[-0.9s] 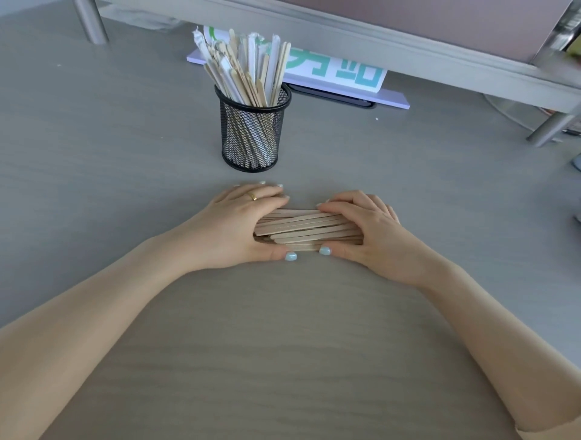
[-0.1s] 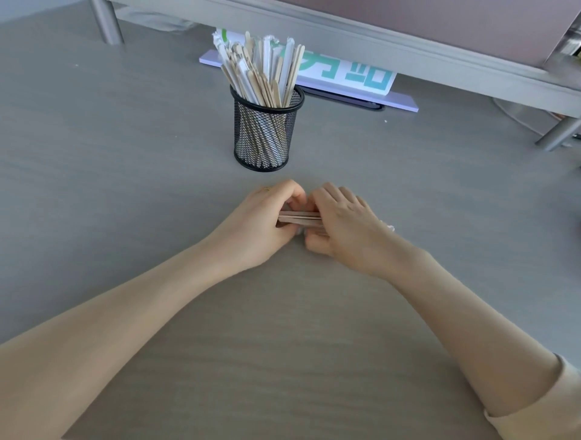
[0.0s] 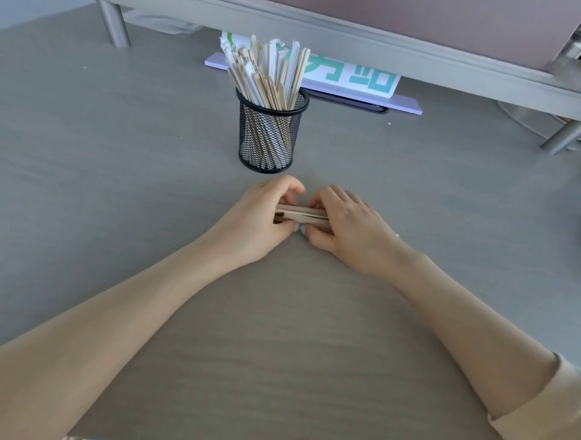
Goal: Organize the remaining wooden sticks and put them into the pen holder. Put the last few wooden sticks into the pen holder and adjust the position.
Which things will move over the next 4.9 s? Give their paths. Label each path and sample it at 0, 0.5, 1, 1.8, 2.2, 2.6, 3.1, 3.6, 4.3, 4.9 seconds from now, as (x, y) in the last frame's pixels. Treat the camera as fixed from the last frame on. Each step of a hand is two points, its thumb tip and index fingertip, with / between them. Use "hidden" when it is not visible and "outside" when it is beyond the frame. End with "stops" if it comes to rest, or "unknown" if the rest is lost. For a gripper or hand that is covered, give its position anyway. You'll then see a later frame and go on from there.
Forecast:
black mesh pen holder: (270, 134) (270, 134) (270, 134) (270, 134) (273, 134) (277, 137) (272, 154) stops
large bunch of wooden sticks: (310, 216) (316, 209) (351, 171) (311, 38) (299, 71) (297, 93) hidden hidden hidden hidden
left hand: (297, 219)/(306, 192) (289, 200)/(296, 168) (257, 161)/(260, 146) (254, 156)/(244, 135) (287, 152)/(247, 99) (290, 152)/(257, 113) (279, 172)/(256, 115) (276, 174)/(253, 115) (278, 174)/(254, 116) (275, 178)/(253, 126)
right hand: (299, 224)/(312, 205) (302, 214)/(319, 205) (333, 175)/(355, 181) (285, 30)/(292, 49) (313, 20)/outside (299, 58)/(301, 36) (315, 245)/(311, 199) (323, 231)/(315, 220) (322, 221)/(329, 220) (323, 217)/(326, 211)

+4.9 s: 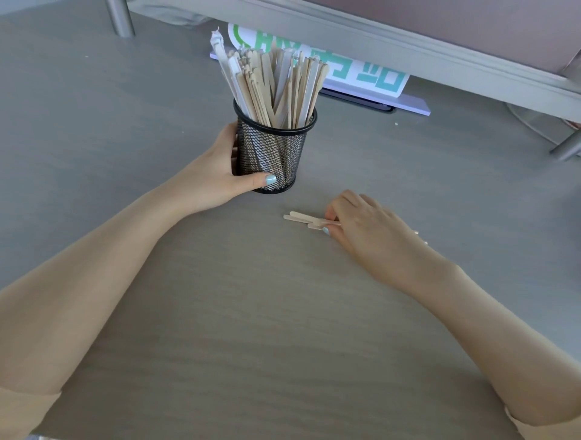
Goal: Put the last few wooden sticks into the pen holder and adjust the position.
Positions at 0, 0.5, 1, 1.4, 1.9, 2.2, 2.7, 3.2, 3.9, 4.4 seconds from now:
black mesh pen holder: (271, 152) (270, 152) (271, 153) (272, 156) (275, 160) (273, 160) (273, 159) (278, 161) (314, 170) (313, 165)
small bunch of wooden sticks: (336, 225) (329, 210) (339, 199) (420, 105) (350, 33) (334, 89) (300, 109) hidden hidden hidden
left hand: (276, 176)/(256, 121) (274, 174)/(254, 122) (274, 176)/(253, 125) (276, 177)/(252, 122) (279, 180)/(254, 124) (282, 182)/(254, 122) (279, 182)/(252, 120) (284, 173)/(253, 121) (276, 177)/(282, 150) (288, 191)/(290, 147)
right hand: (325, 217)/(328, 212) (326, 210)/(325, 208) (329, 200)/(339, 204) (413, 42)/(419, 92) outside/(329, 37) (321, 88)/(313, 60) (309, 91)/(293, 77) (274, 196)/(292, 151) (292, 185)/(334, 143) (341, 176)/(334, 162)

